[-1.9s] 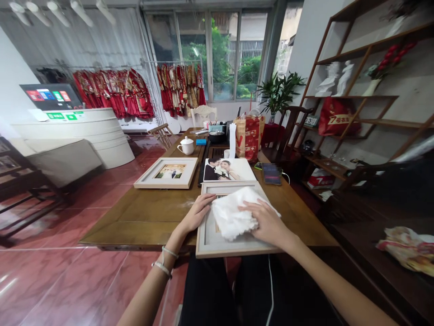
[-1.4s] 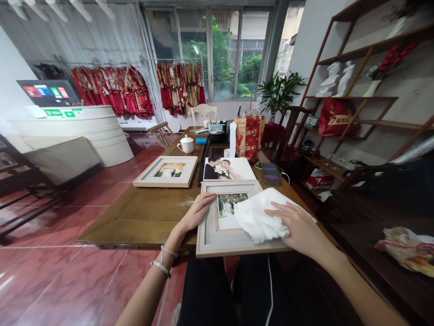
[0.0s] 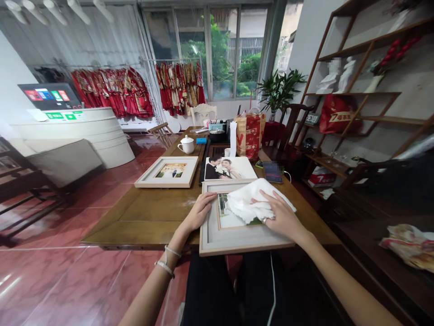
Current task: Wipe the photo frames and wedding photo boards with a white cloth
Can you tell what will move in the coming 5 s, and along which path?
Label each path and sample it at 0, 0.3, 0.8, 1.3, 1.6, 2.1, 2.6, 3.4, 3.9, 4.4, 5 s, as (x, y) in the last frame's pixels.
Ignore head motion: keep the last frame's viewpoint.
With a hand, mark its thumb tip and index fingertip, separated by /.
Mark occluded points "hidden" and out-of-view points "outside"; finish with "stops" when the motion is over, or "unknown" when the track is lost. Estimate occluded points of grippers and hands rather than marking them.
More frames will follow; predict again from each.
white cloth: (255, 201) (225, 231) (254, 219) (217, 182) (233, 182) (230, 200) (248, 204) (249, 220) (252, 191) (258, 209) (257, 207)
right hand: (267, 217)/(252, 203) (245, 255)/(220, 237) (273, 234)/(253, 221) (227, 190)/(219, 185) (238, 192)/(226, 184) (237, 218)/(224, 212) (270, 218)/(253, 211) (275, 238)/(246, 226) (261, 207)/(244, 194) (277, 224)/(256, 211) (272, 226)/(250, 213)

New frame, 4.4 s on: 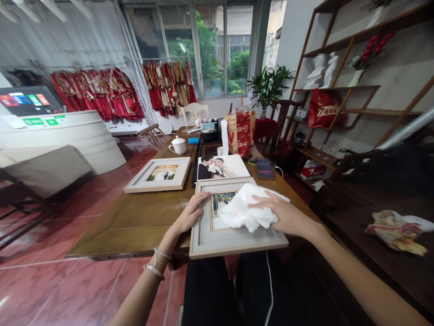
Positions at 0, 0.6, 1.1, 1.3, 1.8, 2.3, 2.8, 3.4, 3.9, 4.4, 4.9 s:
white cloth: (250, 207) (249, 205) (259, 206) (235, 221) (261, 224) (247, 179) (246, 198) (245, 195) (250, 205) (235, 247) (243, 206)
right hand: (269, 220)/(248, 209) (264, 223)/(242, 212) (273, 225)/(252, 208) (249, 240)/(226, 224) (275, 241)/(252, 227) (251, 191)/(240, 181) (258, 214)/(240, 201) (254, 211)/(238, 198) (257, 220)/(242, 213) (254, 267)/(228, 253) (246, 223)/(230, 205)

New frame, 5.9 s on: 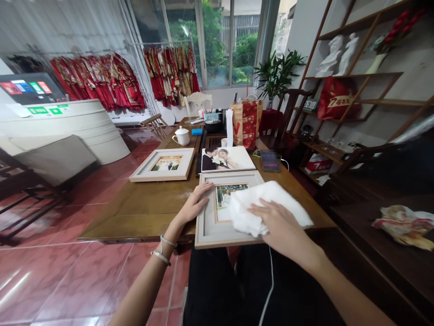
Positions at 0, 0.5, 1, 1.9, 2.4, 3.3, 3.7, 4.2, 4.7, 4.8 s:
white cloth: (263, 207) (252, 229) (256, 186) (228, 173) (255, 176) (252, 180) (237, 225) (257, 173) (273, 219) (267, 198)
left hand: (208, 198)/(215, 186) (208, 197)/(215, 186) (208, 197)/(215, 186) (209, 197)/(217, 196) (209, 197)/(217, 194) (208, 195)/(213, 183) (208, 196)/(213, 183) (208, 198)/(213, 184) (209, 198)/(215, 185) (209, 198)/(217, 187)
right hand: (267, 227)/(246, 209) (268, 248)/(241, 231) (255, 199)/(242, 185) (236, 183)/(223, 175) (257, 185)/(246, 180) (254, 193)/(239, 181) (257, 239)/(230, 234) (258, 186)/(245, 175) (289, 234)/(266, 216) (283, 213)/(262, 196)

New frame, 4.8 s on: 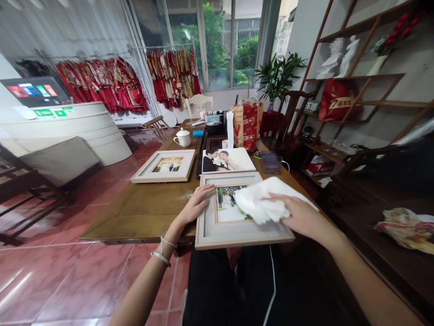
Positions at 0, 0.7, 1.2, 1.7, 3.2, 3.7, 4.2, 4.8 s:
white cloth: (267, 200) (250, 234) (227, 219) (267, 203) (244, 174) (256, 228) (252, 171) (265, 222)
right hand: (283, 215)/(262, 198) (270, 246)/(246, 239) (238, 236)/(214, 224) (280, 216)/(259, 204) (249, 188)/(237, 174) (274, 239)/(250, 228) (256, 181)/(246, 169) (283, 227)/(265, 224)

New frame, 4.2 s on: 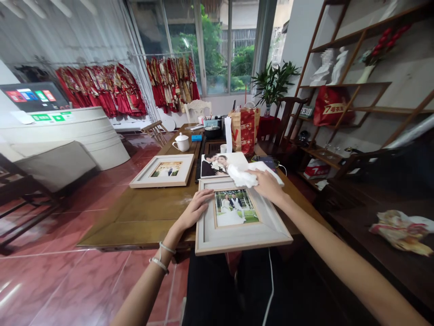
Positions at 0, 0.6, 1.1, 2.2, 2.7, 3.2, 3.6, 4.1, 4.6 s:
white cloth: (251, 175) (263, 226) (249, 195) (246, 209) (259, 209) (210, 183) (247, 182) (244, 199) (244, 194)
right hand: (255, 185)/(244, 174) (282, 230)/(264, 228) (249, 212)/(235, 195) (251, 222)/(233, 217) (270, 218)/(256, 217) (217, 192)/(202, 185) (251, 190)/(240, 186) (250, 216)/(232, 204) (254, 204)/(239, 196)

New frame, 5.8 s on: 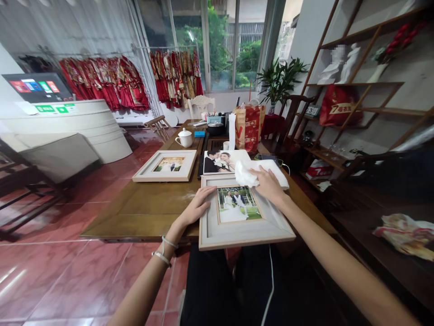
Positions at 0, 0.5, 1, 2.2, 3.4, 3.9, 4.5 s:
white cloth: (258, 175) (252, 232) (235, 209) (246, 204) (276, 218) (239, 181) (252, 191)
right hand: (256, 185)/(245, 172) (268, 244)/(246, 236) (243, 226)/(222, 208) (258, 217)/(237, 209) (291, 228)/(268, 217) (249, 195)/(231, 187) (259, 203)/(243, 193)

